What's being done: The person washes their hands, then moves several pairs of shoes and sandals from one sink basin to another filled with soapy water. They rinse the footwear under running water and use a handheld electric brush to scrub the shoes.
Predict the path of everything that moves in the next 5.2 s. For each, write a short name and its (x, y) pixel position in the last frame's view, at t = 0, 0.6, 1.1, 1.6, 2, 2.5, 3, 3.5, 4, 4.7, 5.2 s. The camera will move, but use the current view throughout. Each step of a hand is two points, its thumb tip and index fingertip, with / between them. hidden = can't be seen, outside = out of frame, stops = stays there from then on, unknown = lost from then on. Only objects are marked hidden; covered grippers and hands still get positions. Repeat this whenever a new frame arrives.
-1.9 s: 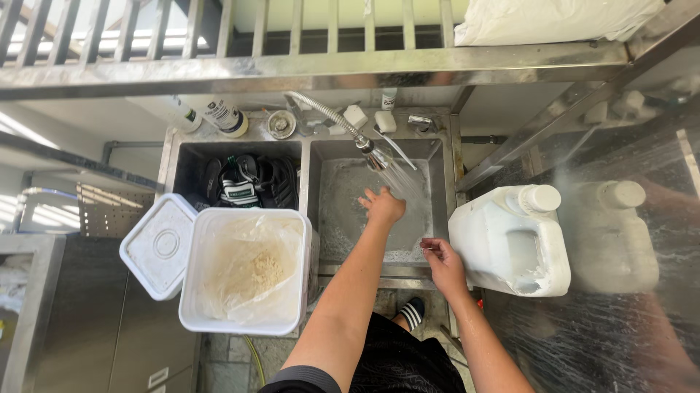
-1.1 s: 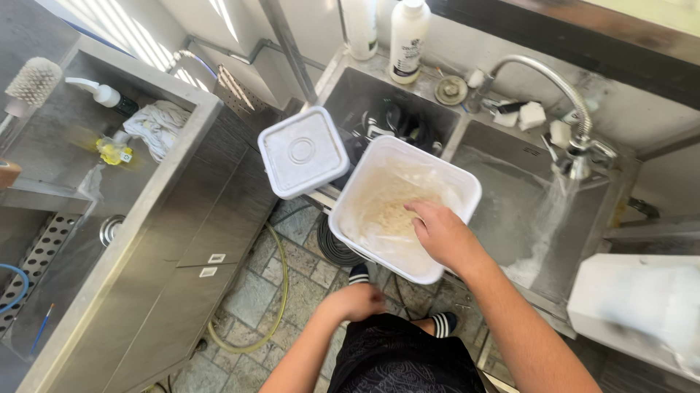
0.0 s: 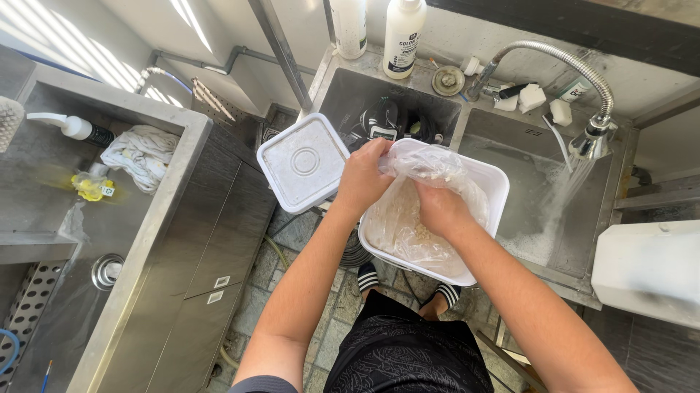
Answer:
left hand: (395, 168)/(392, 148) (397, 166)/(389, 152) (396, 164)/(389, 152) (391, 163)/(391, 144) (399, 164)/(395, 151) (398, 153)/(397, 146) (397, 156)/(399, 146) (413, 186)/(419, 156) (422, 192)/(429, 170) (609, 222)/(615, 211) (647, 248)/(647, 241)
right hand: (428, 204)/(410, 170) (417, 193)/(397, 162) (419, 208)/(399, 178) (419, 240)/(413, 228) (423, 237)/(412, 210) (401, 256)/(403, 249) (415, 238)/(414, 219) (423, 194)/(430, 196) (425, 192)/(424, 202) (625, 170)/(599, 179) (626, 134)/(613, 138)

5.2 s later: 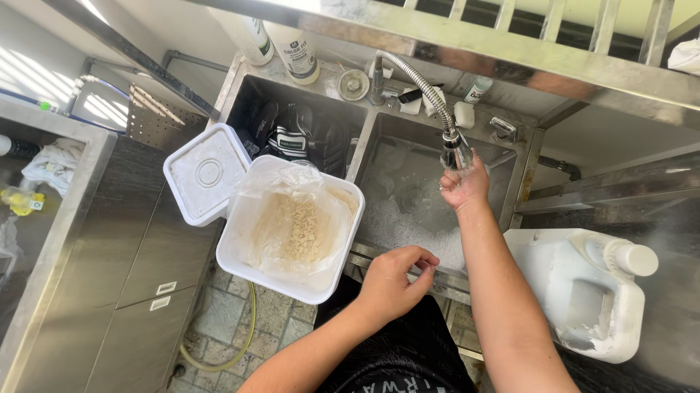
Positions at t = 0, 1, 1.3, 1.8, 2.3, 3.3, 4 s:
left hand: (428, 272)/(431, 264) (416, 246)/(420, 247) stops

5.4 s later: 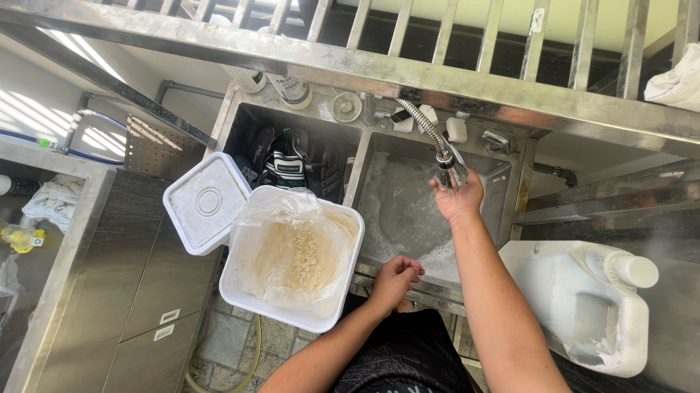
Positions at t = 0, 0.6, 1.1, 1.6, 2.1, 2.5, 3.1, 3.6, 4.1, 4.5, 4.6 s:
left hand: (415, 269)/(419, 268) (414, 268)/(417, 268) (420, 247)/(426, 249) (440, 143)/(458, 136) (464, 188)/(468, 186) (456, 193)/(471, 194) (475, 161)/(485, 155) (463, 158)/(465, 163) (462, 169)/(466, 161) stops
right hand: (465, 162)/(456, 160) (467, 154)/(454, 165) (446, 166)/(449, 157) (446, 185)/(444, 170) (440, 174)/(446, 164) (443, 181)/(444, 176) (487, 170)/(468, 163) (481, 162)/(464, 162) (477, 166)/(463, 163) (483, 179)/(472, 177) (484, 181)/(474, 178)

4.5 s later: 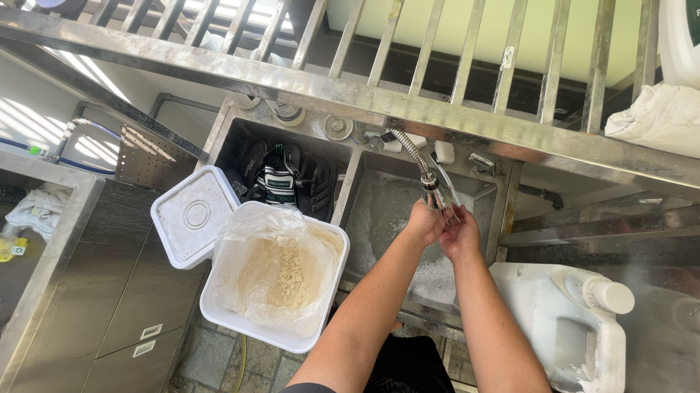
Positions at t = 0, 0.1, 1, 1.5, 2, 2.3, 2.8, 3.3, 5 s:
left hand: (442, 187)/(448, 184) (445, 190)/(450, 185) (445, 193)/(449, 188) (443, 194)/(446, 193) (445, 205)/(449, 195) (446, 173)/(450, 195) (436, 179)/(442, 184) (437, 238)/(430, 235) (470, 322)/(462, 349)
right hand: (464, 202)/(453, 199) (465, 203)/(455, 200) (461, 219)/(450, 217) (461, 217)/(451, 216) (462, 218)/(450, 217) (464, 220)/(453, 218) (466, 223)/(455, 223) (456, 207)/(439, 207) (444, 191)/(429, 190)

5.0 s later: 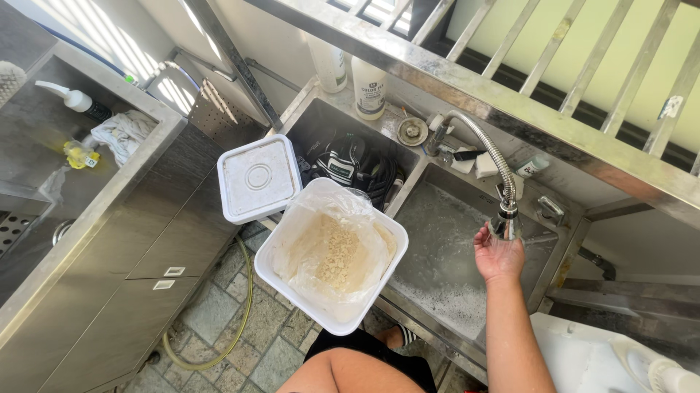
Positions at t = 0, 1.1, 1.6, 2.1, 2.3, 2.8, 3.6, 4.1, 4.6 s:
left hand: (552, 362)/(534, 386) (521, 212)/(530, 230) (489, 242)/(498, 233) (506, 215)/(525, 225) (499, 201)/(514, 214) (471, 236)/(487, 243) (518, 228)/(526, 228) (476, 243)/(478, 230) (352, 279)/(357, 270)
right hand: (514, 225)/(498, 220) (511, 237)/(496, 227) (516, 200)/(517, 201) (507, 240)/(498, 234) (492, 245)/(491, 235) (516, 209)/(513, 200) (518, 260)/(519, 254) (526, 233)/(514, 225) (427, 245)/(427, 251)

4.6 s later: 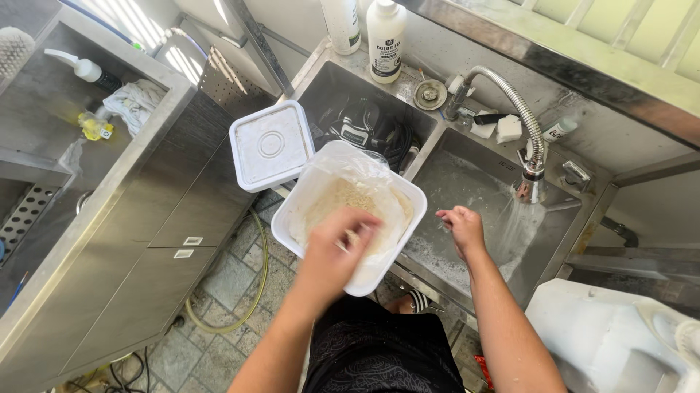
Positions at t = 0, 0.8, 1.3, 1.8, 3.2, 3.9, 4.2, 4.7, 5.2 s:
white square plastic bucket: (349, 217) (330, 217) (332, 216) (319, 217) (297, 211) (296, 206) (306, 205) (327, 213) (242, 208)
white square plastic lid: (271, 145) (271, 145) (268, 146) (264, 117) (348, 218) (350, 219) (353, 221) (365, 222) (330, 215)
clear plastic bag of beige powder: (349, 207) (332, 215) (341, 217) (341, 217) hidden hidden hidden hidden hidden
left hand: (371, 232)/(376, 223) (257, 186)/(263, 187) (219, 169)/(218, 175) (174, 158)/(182, 156) (259, 199)/(261, 156) (291, 192)/(281, 141) (277, 168)/(285, 148) (281, 186)/(296, 203) (212, 235)/(222, 216)
right hand: (444, 208)/(443, 214) (394, 224)/(397, 213) (397, 227)/(398, 219) (394, 225)/(398, 209) (348, 220)/(397, 200) (332, 206)/(382, 182) (334, 207)/(392, 191) (374, 216)/(409, 202) (269, 185)/(249, 170)

